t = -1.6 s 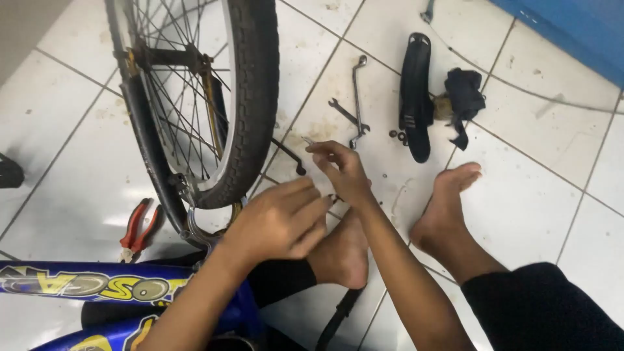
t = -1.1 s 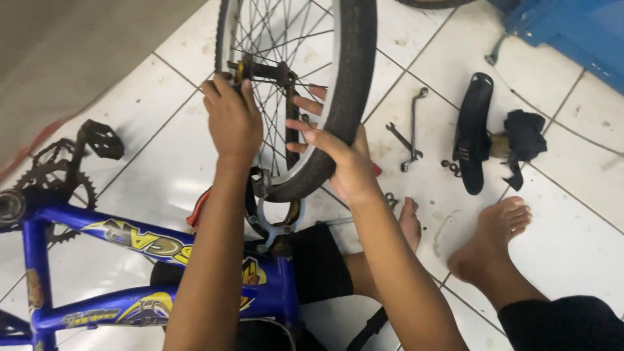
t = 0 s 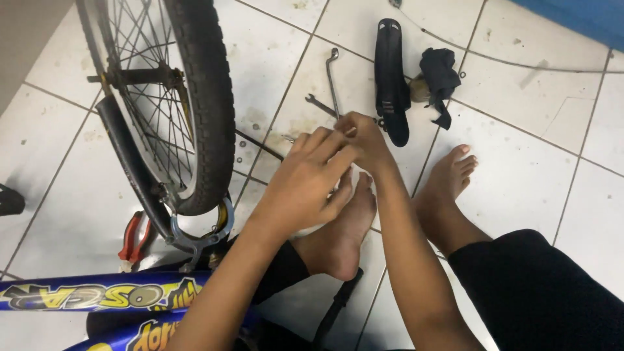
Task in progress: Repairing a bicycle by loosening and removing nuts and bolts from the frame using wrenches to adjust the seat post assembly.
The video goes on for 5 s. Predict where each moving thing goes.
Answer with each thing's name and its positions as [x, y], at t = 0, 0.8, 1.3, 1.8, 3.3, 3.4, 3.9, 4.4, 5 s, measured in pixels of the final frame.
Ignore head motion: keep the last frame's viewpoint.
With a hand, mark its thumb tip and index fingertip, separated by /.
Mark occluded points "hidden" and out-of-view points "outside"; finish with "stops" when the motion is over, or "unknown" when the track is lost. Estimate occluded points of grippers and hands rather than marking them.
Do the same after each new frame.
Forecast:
metal washer: hidden [333, 156] [333, 156] [333, 156] [323, 146] [324, 143] [307, 140] [286, 143] [275, 136]
small dark nut: hidden hidden hidden hidden [335, 137] [337, 135] [330, 156] [323, 179] [323, 179]
left hand: [349, 179]/[356, 158] [330, 181]/[324, 172] [329, 186]/[318, 176] [329, 191]/[321, 183] [321, 152]/[325, 140] [321, 148]/[326, 136] [303, 145]/[308, 133] [279, 149]/[286, 136] [271, 142]/[275, 129]
right hand: [332, 149]/[337, 129] [343, 164]/[337, 153] [333, 169]/[335, 160] [333, 170]/[336, 151] [342, 149]/[340, 139] [345, 148]/[342, 138] [333, 152]/[338, 156] [330, 191]/[346, 178] [332, 195]/[338, 190]

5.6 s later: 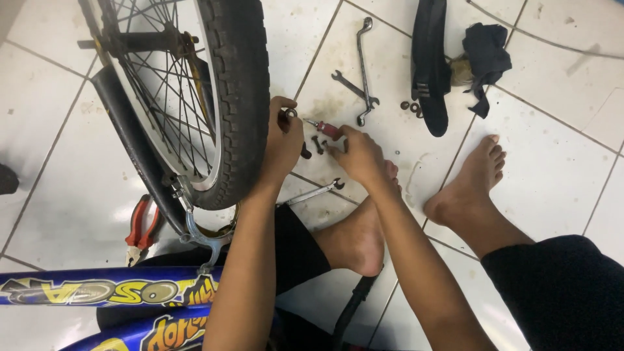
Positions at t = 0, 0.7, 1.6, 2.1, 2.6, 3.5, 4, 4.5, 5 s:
blue bicycle: [175, 234] [175, 234] [175, 234] [175, 234] [175, 234] [175, 234] [175, 234] [109, 272] [127, 246]
metal washer: [291, 113] [293, 106] [306, 117] [306, 118] [314, 129] [331, 138] stops
dark metal bolt: hidden hidden [352, 129] [348, 129] [322, 127] [356, 127] hidden hidden hidden
left hand: [290, 118]/[297, 107] [287, 112]/[291, 93] [297, 120]/[309, 111] [297, 122]/[304, 108] [309, 134]/[313, 126] [314, 129]/[323, 121] [322, 163]/[319, 143] [260, 232]/[245, 242] [258, 211]/[186, 169]
right hand: [332, 151]/[336, 142] [330, 144]/[339, 137] [362, 133]/[359, 117] [341, 137]/[347, 119] [322, 139]/[319, 130] [350, 132]/[351, 117] [349, 119]/[348, 108] [257, 181]/[278, 110] [243, 170]/[264, 136]

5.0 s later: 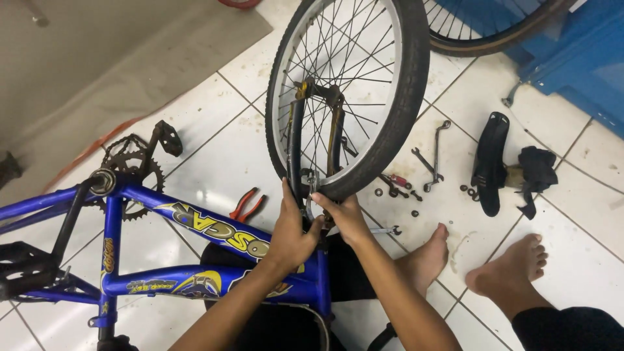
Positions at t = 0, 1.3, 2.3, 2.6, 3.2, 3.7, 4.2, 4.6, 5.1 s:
blue bicycle: [210, 229] [187, 214] [196, 216] [187, 219] [172, 220] [166, 245] [159, 234] [160, 233] [163, 227]
left hand: [322, 220]/[284, 179] [290, 158]/[250, 128] outside/[305, 305] [303, 336]/[292, 315] [299, 321]/[300, 315] [295, 318]/[290, 304] [294, 304]/[287, 285] [295, 300]/[290, 276] [299, 288]/[292, 268]
right hand: [313, 197]/[330, 183] [275, 129]/[302, 120] [272, 143]/[319, 94] [298, 153]/[334, 115] [322, 264]/[336, 222] [344, 315]/[347, 265] [346, 276]/[352, 245] [345, 281]/[358, 245] [348, 274]/[362, 243]

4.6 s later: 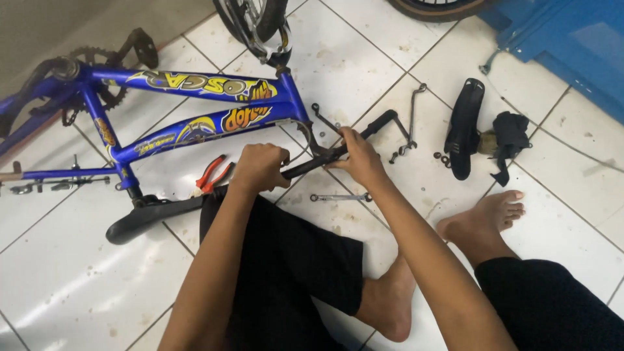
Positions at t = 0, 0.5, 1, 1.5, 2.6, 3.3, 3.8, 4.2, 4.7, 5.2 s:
blue bicycle: [185, 86] [188, 86] [181, 81] [182, 85] [205, 98] stops
left hand: [284, 183]/[281, 164] [289, 179]/[284, 162] [287, 176]/[282, 159] [294, 176]/[284, 153] [346, 169]/[358, 154] [350, 162]/[356, 154] [353, 168]/[357, 153] [354, 186]/[359, 169] [380, 228]/[385, 197] [389, 263]/[385, 225]
right hand: [328, 168]/[339, 132] [331, 162]/[342, 131] [311, 165]/[336, 118] [314, 152]/[336, 121] [403, 188]/[387, 172] [375, 170]/[374, 159] [384, 177]/[371, 159] [408, 184]/[389, 168] [416, 223]/[406, 204] [423, 224]/[418, 205]

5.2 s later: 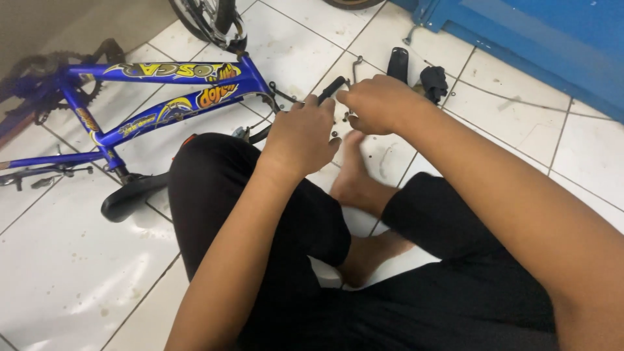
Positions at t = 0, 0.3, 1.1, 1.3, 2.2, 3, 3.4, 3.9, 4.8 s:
left hand: [330, 139]/[323, 112] [298, 136]/[294, 107] [281, 87]/[281, 69] [275, 74]/[274, 58] [315, 83]/[317, 73] [317, 87]/[317, 87] [322, 86]/[319, 80] [321, 94]/[317, 72] [322, 87]/[314, 70]
right hand: [356, 117]/[352, 106] [346, 101]/[338, 92] [334, 114]/[330, 101] [331, 117]/[327, 105] [329, 91]/[328, 80] [322, 103]/[324, 96] [322, 100]/[324, 91] [325, 99]/[327, 90] [323, 96]/[326, 80]

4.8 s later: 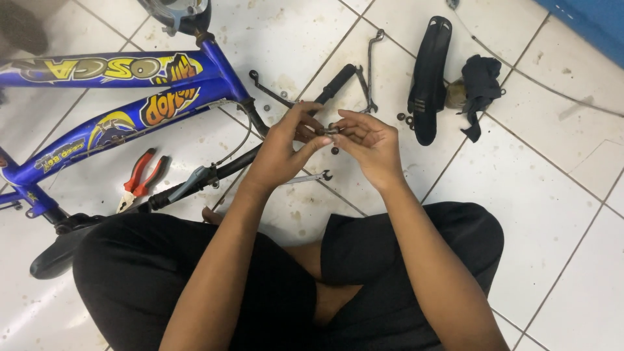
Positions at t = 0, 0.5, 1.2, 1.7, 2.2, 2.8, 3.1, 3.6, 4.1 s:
left hand: [330, 138]/[320, 108] [322, 138]/[327, 115] [318, 132]/[323, 123] [319, 130]/[322, 123] [317, 135]/[323, 127] [317, 135]/[320, 127] [318, 133]/[317, 132] [318, 135]/[319, 114] [319, 133]/[318, 109]
right hand: [332, 139]/[338, 114] [332, 139]/[333, 127] [326, 144]/[328, 132] stops

